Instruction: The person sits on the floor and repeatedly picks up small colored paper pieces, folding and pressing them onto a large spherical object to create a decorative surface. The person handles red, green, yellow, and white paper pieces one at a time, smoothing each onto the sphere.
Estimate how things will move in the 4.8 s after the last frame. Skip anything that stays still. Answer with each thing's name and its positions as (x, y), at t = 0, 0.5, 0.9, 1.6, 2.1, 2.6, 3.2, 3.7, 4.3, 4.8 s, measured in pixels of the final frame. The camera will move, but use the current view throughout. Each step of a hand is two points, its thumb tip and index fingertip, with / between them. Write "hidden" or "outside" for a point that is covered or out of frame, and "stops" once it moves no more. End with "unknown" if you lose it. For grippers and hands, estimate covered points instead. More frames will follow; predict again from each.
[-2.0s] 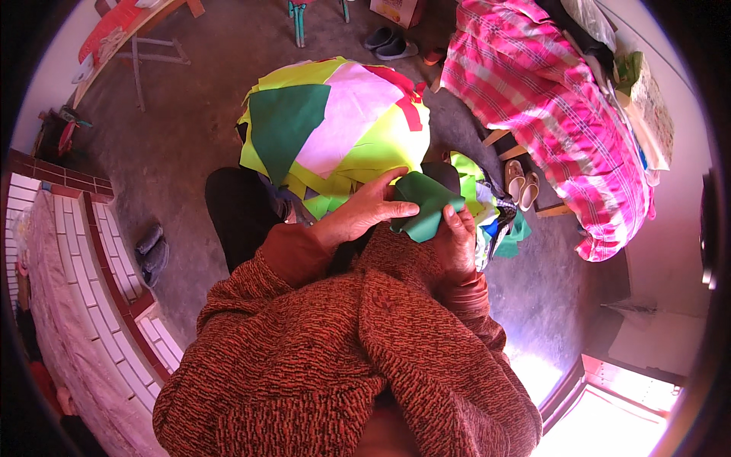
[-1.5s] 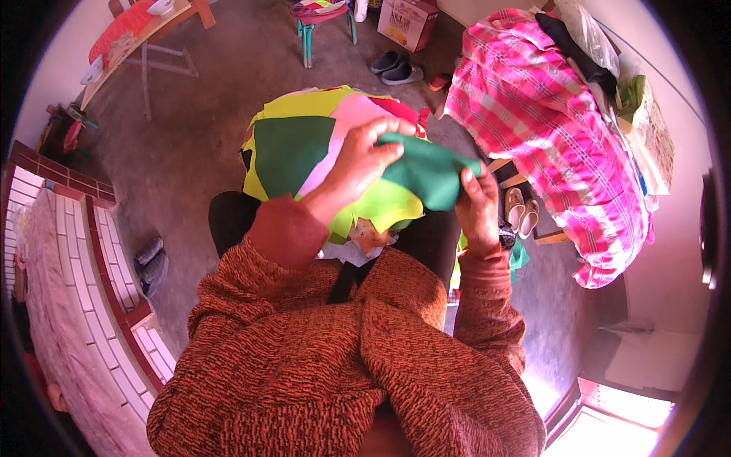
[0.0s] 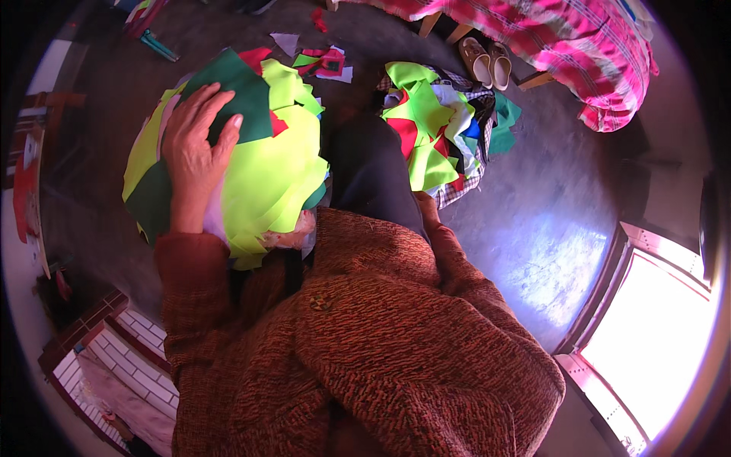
bunch of colorful fabric scraps: (423, 128) (423, 128) (423, 128) (422, 109) (434, 127) (429, 121) (451, 144) (533, 134) (303, 309) (314, 268)
wide red fabric piece: (401, 135) (401, 135) (401, 135) hidden hidden hidden hidden hidden (323, 238) (327, 220)
left hand: (235, 117)/(229, 94) (229, 121)/(226, 97) (225, 125)/(221, 103) (224, 127)/(217, 107) (222, 123)/(222, 102) (217, 118)/(220, 97) (221, 112)/(222, 92) (222, 108)/(220, 92) (225, 104)/(224, 88) (276, 144)/(273, 125)
right hand: (408, 194)/(406, 193) (410, 188)/(424, 186) (405, 177)/(417, 179) (385, 134)/(401, 130) (433, 147)/(434, 151) (421, 135)/(425, 140) (483, 141)/(467, 137) (585, 135)/(571, 116) (386, 237)/(386, 209) (379, 242)/(368, 220)

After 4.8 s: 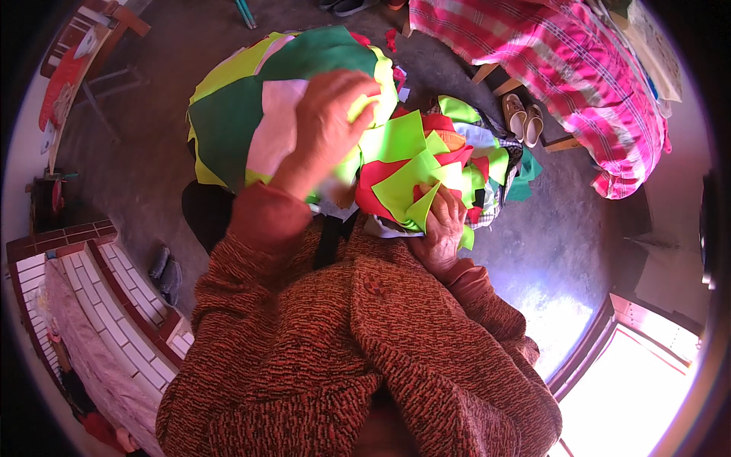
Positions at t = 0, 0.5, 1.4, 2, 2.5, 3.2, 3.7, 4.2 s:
wide red fabric piece: (380, 186) (436, 194) (429, 189) (364, 157) (330, 112) (336, 111) stops
neon yellow triangular fabric piece: (392, 137) (387, 141) (393, 139) (412, 136) (406, 137) (402, 136) (404, 135) (385, 139)
pointed neon green fabric piece: (411, 189) (415, 211) (390, 237) stops
left hand: (370, 103)/(378, 86) (415, 196)/(416, 181) (412, 185)/(402, 184) (367, 143)/(363, 107) (306, 119)/(290, 89) (340, 136)/(324, 108) (374, 152)/(368, 144) (347, 140)/(341, 134)
right hand: (411, 228)/(411, 200) (402, 236)/(417, 202) (408, 254)/(400, 234) (404, 242)/(397, 210) stops

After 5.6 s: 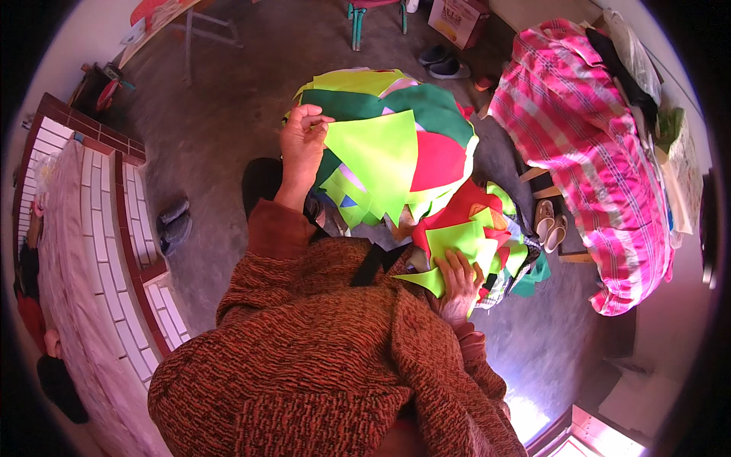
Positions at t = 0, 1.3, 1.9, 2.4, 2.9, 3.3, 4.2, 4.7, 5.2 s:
large neon yellow fabric piece: (457, 242) (462, 241) (466, 241) (467, 246) (462, 237) (466, 238) (460, 224) (394, 92) (405, 27)
red fabric strip: hidden hidden hidden hidden (498, 227) (500, 227) (489, 230) (461, 224) (463, 226)
left hand: (326, 123)/(321, 109) (446, 237)/(452, 217) (446, 234)/(442, 226) (451, 228)/(445, 226) (441, 206)/(432, 205) (447, 223)/(449, 205) (466, 200)/(474, 189) (361, 68)/(366, 65) (386, 7)/(397, 5)
right hand: (429, 286)/(439, 259) (425, 286)/(438, 260) (424, 286)/(438, 260) (422, 285)/(438, 261) (427, 285)/(449, 256) stops

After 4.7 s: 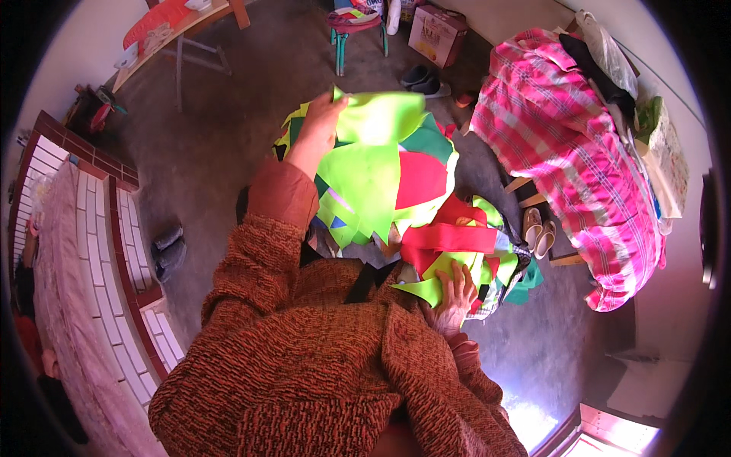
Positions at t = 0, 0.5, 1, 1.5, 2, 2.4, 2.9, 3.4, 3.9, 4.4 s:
large neon yellow fabric piece: (379, 117) (387, 55) (378, 123) (387, 125) stops
red fabric strip: (449, 239) (452, 240) (451, 239) (452, 238) (452, 238) (475, 238) (474, 239) (446, 225) (395, 131) (351, 141)
neon yellow fabric piece: hidden hidden hidden hidden (459, 265) (460, 261) (462, 256) (463, 251) stops
left hand: (348, 95)/(352, 92) (370, 36)/(380, 33) (342, 107)/(346, 101) (340, 120)/(337, 97) (355, 142)/(347, 120) (461, 250)/(469, 238) (460, 240)/(465, 234) (449, 202)/(452, 197) (386, 110)/(390, 106) (343, 114)/(340, 107)

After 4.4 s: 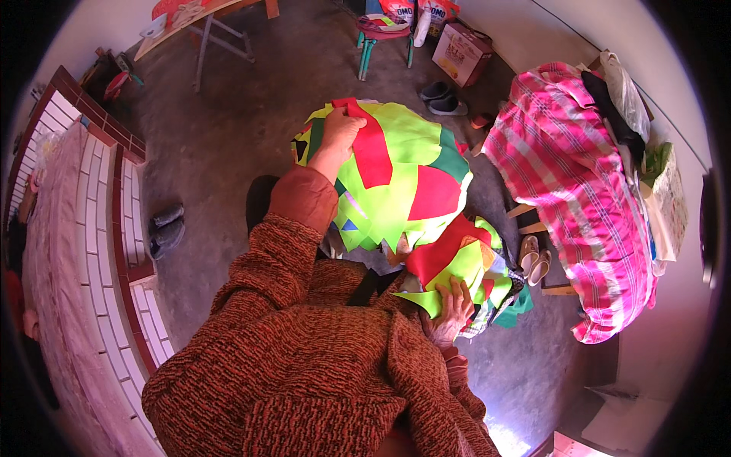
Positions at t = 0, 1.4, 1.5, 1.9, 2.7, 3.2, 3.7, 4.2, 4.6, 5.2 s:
forked neon yellow fabric piece: hidden hidden hidden hidden (478, 291) (481, 293) (505, 285) (511, 178) (412, 145) (408, 139)
left hand: (365, 119)/(363, 111) (382, 164)/(381, 151) (383, 166)/(382, 154) (404, 197)/(408, 188) (449, 274)/(457, 265) (471, 288)/(470, 285) (507, 276)/(502, 271) (493, 149)/(492, 153) (400, 113)/(395, 112) (400, 130)/(399, 131)

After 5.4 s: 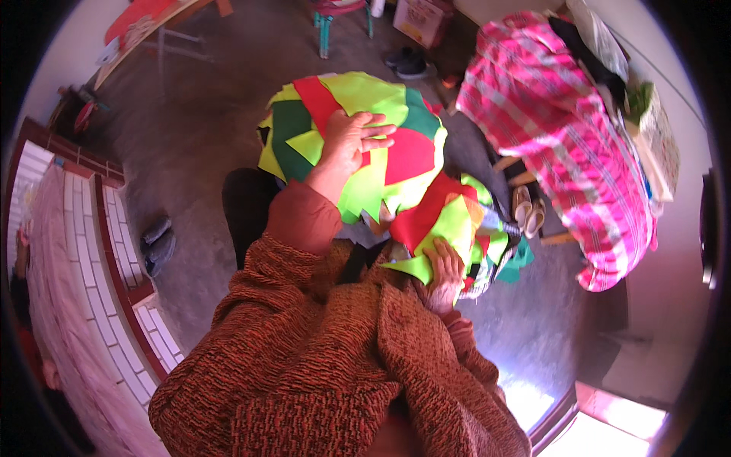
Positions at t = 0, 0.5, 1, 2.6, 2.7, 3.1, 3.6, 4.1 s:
neon yellow fabric piece: (452, 225) (451, 226) (451, 223) (399, 123) stops
pointed neon green fabric piece: (413, 267) (409, 266) (413, 267) (412, 264) (412, 264) (410, 263) (413, 264) (431, 262)
left hand: (367, 110)/(369, 113) (433, 215)/(432, 209) (433, 232)/(425, 222) (375, 105)/(380, 87) (376, 105)/(380, 87) (388, 118)/(390, 104) (423, 234)/(432, 219) (424, 253)/(448, 244)
right hand: (412, 270)/(427, 249) (413, 272)/(425, 249) (408, 273)/(424, 252) (413, 273)/(425, 248) (413, 272)/(426, 248) (413, 270)/(425, 249) (413, 270)/(431, 246) (432, 268)/(448, 243)

